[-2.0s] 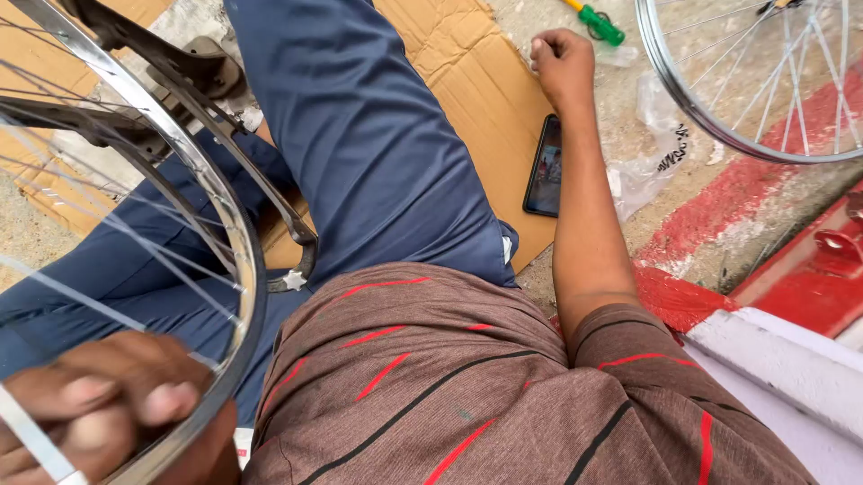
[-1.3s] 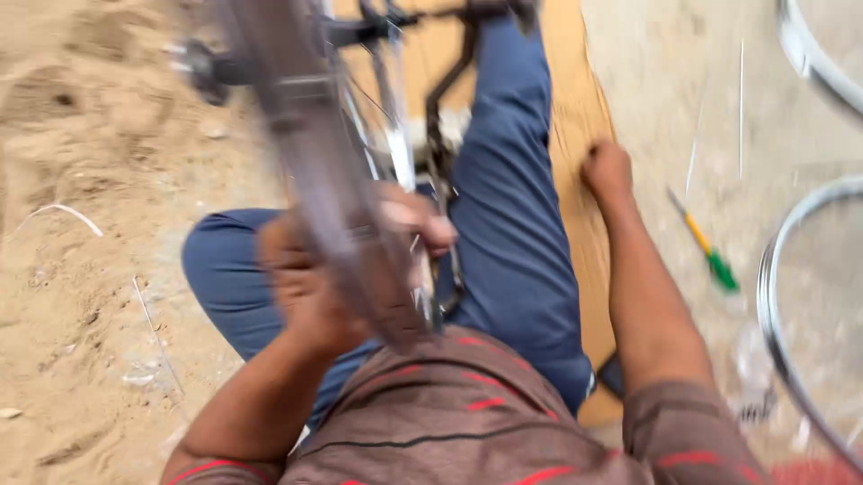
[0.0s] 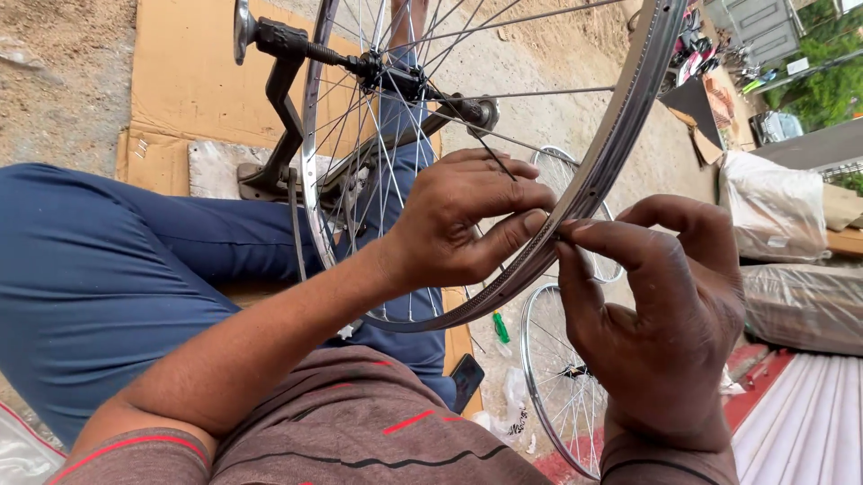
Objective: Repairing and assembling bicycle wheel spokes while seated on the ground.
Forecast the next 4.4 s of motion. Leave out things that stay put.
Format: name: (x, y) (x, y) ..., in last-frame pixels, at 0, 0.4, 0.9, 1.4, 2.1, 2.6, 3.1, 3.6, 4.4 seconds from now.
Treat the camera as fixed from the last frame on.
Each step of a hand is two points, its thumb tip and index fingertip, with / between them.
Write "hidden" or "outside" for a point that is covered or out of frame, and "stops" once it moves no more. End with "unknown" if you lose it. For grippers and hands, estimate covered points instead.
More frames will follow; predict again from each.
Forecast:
chrome spoked bicycle wheel: (398, 77) (379, 81) (382, 82) (400, 85) (429, 95) (436, 97) (441, 97) (444, 104) (434, 109)
small silver spoke nipple: (561, 232) (552, 233) (585, 257) (615, 278) (577, 224) (577, 229) (572, 251) (585, 243) hidden
left hand: (546, 222)/(548, 207) (539, 233)/(548, 215) (541, 222)/(554, 200) (548, 224)/(561, 205) (560, 224)/(573, 203) (562, 232)/(574, 212) (555, 246)/(571, 225) stops
right hand: (561, 244)/(579, 228) (554, 246)/(574, 222) (536, 248)/(546, 231) (617, 278)/(635, 281) (574, 241)/(604, 216) (566, 241)/(586, 231) (583, 257)/(598, 241) (584, 254)/(604, 240) (579, 234)/(603, 242)

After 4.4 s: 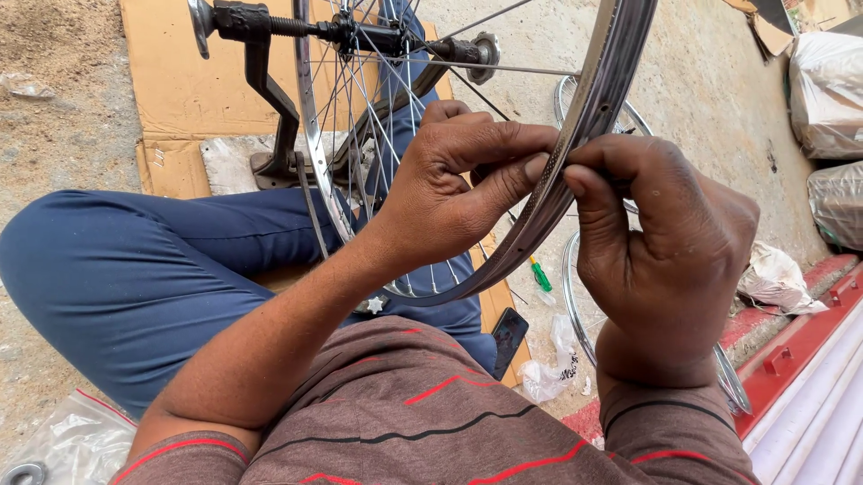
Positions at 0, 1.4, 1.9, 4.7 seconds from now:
chrome spoked bicycle wheel: (378, 39) (376, 35) (385, 38) (325, 195)
left hand: (549, 173)/(564, 150) (536, 203)/(547, 188) (528, 199)/(539, 182) (53, 398)/(31, 401)
right hand: (562, 156)/(591, 161) (557, 205)/(570, 160) (547, 198)/(566, 136) (393, 165)/(389, 167)

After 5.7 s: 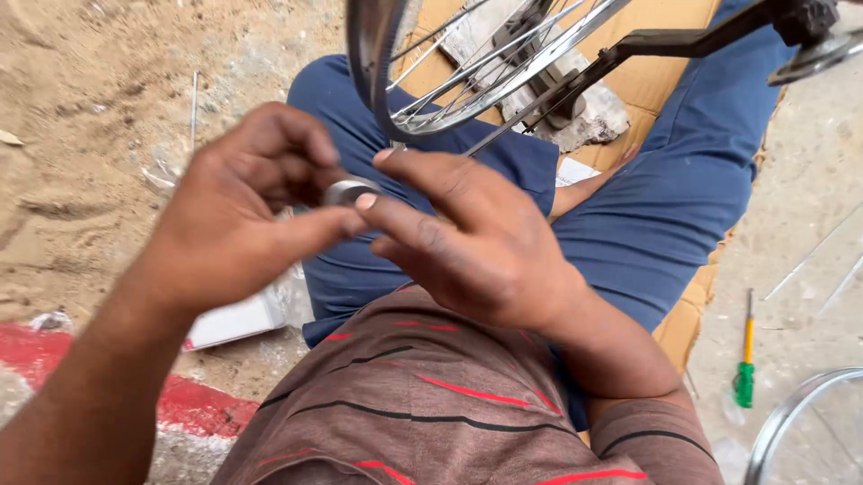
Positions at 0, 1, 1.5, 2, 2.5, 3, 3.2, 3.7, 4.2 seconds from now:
chrome spoked bicycle wheel: (492, 47) outside outside outside outside outside outside outside outside
round metal spoke wrench: (351, 194) (497, 65) outside outside outside outside outside outside outside
left hand: (344, 213)/(323, 163) outside/(352, 50) outside outside outside outside outside outside outside
right hand: (391, 233)/(388, 188) (483, 124)/(578, 45) outside outside (435, 38)/outside (418, 99)/(458, 38) (407, 16)/(486, 13) (426, 57)/outside (425, 99)/(469, 26)

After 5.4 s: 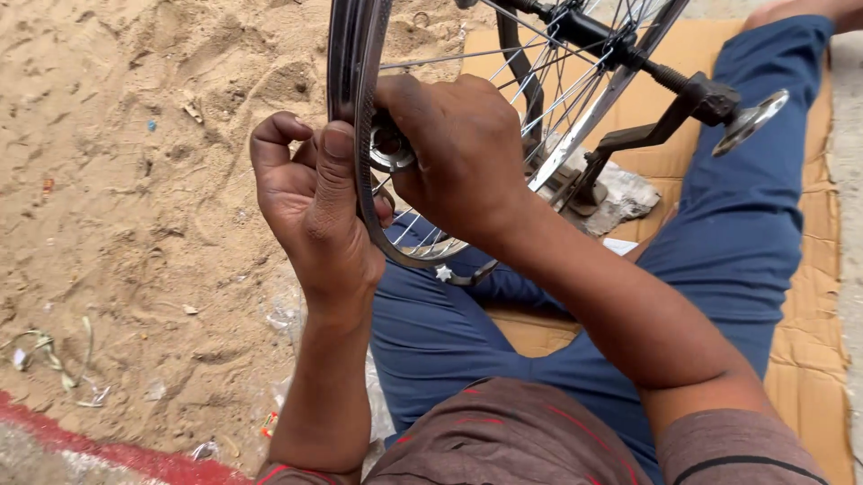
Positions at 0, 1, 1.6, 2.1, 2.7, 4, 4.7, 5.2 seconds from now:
chrome spoked bicycle wheel: (583, 32) (593, 46) (570, 48) (581, 38) (593, 44) (574, 55) (570, 61) (551, 91)
round metal spoke wrench: (390, 148) (402, 162) (419, 154) (422, 148) (418, 162) (435, 164) (404, 174) (435, 165)
left hand: (336, 138)/(309, 130) (347, 148)/(323, 144) (359, 154)/(338, 151) (359, 157)/(345, 159) (370, 162)/(396, 157) (366, 160)/(380, 156) (364, 162)/(375, 184) (380, 170)/(380, 194)
right hand: (390, 134)/(386, 96) (417, 180)/(391, 108) (427, 171)/(403, 133) (409, 165)/(413, 128) (419, 187)/(419, 132) (446, 154)/(433, 131) (434, 187)/(410, 138) (412, 160)/(425, 133)

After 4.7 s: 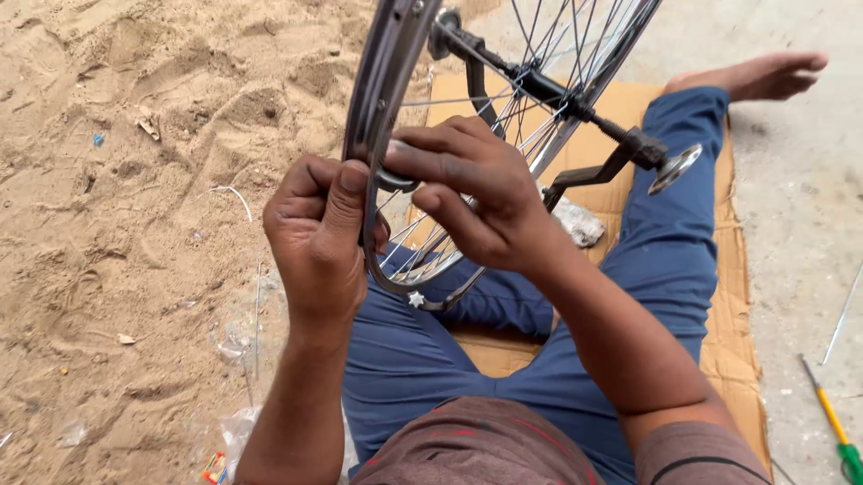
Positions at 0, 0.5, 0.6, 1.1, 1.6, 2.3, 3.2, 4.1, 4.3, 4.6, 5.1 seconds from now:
chrome spoked bicycle wheel: (542, 89) (526, 113) (528, 105) (489, 89) (403, 87) (378, 97) (379, 85) (376, 98) (374, 100) (460, 84) (595, 53)
round metal spoke wrench: (394, 178) (415, 177) (420, 174) (427, 154) (434, 138) (442, 119) (471, 151) (472, 157) (478, 151) (471, 152) (456, 152)
left hand: (351, 168)/(358, 191) (365, 176)/(361, 201) (370, 176)/(374, 214) (372, 186)/(368, 186) (403, 207)/(372, 176) (413, 209)/(375, 167) (453, 229)/(379, 170) (453, 237)/(382, 177) (443, 243)/(385, 183) (473, 221)/(435, 162) (436, 236)/(409, 182)
right hand: (423, 191)/(400, 146) (392, 171)/(406, 146) (402, 215)/(394, 174) (426, 207)/(401, 159) (402, 162)/(411, 124) (441, 155)/(452, 131) (503, 140)/(476, 140) (481, 149)/(477, 133) (471, 141)/(485, 118) (441, 168)/(463, 129) (492, 193)/(442, 132)

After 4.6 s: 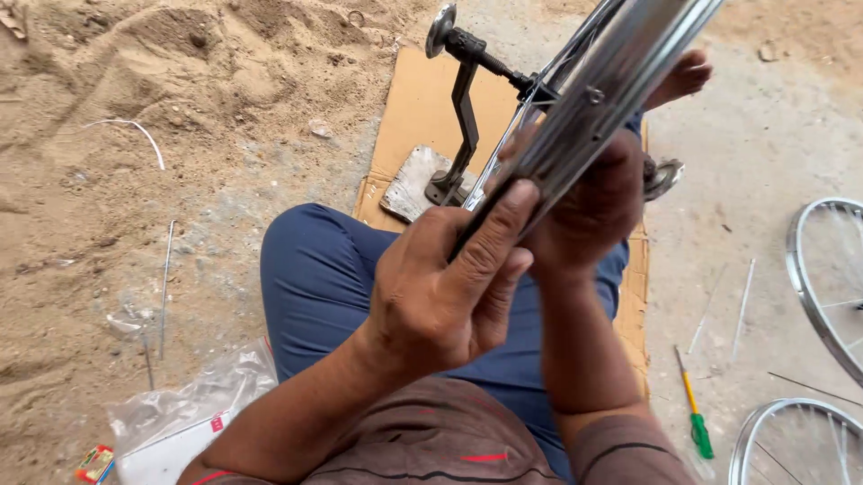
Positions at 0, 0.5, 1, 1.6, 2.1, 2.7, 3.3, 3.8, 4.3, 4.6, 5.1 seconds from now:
chrome spoked bicycle wheel: (566, 108) (652, 107) (701, 132) (691, 131) (690, 119) (616, 125) (492, 145) (500, 122) (504, 133) (562, 130) (685, 120)
round metal spoke wrench: (522, 170) (541, 178) (607, 201) (584, 195) (584, 186) (536, 193) (503, 198) (501, 196) (486, 207) (517, 202) (593, 187)
left hand: (527, 249)/(521, 184) (489, 260)/(491, 201) (528, 281)/(535, 227) (522, 277)/(519, 221) (516, 264)/(515, 212) (534, 270)/(529, 226) (504, 283)/(494, 225) (499, 277)/(487, 228) (495, 287)/(478, 241) (506, 280)/(484, 239) (536, 288)/(471, 224)
right hand: (504, 186)/(525, 146) (566, 229)/(526, 150) (610, 250)/(589, 170) (557, 228)/(611, 157) (590, 240)/(558, 159) (556, 237)/(514, 178) (533, 227)/(512, 177) (484, 192)/(502, 172) (523, 251)/(491, 205) (502, 250)/(502, 199) (552, 242)/(615, 168)

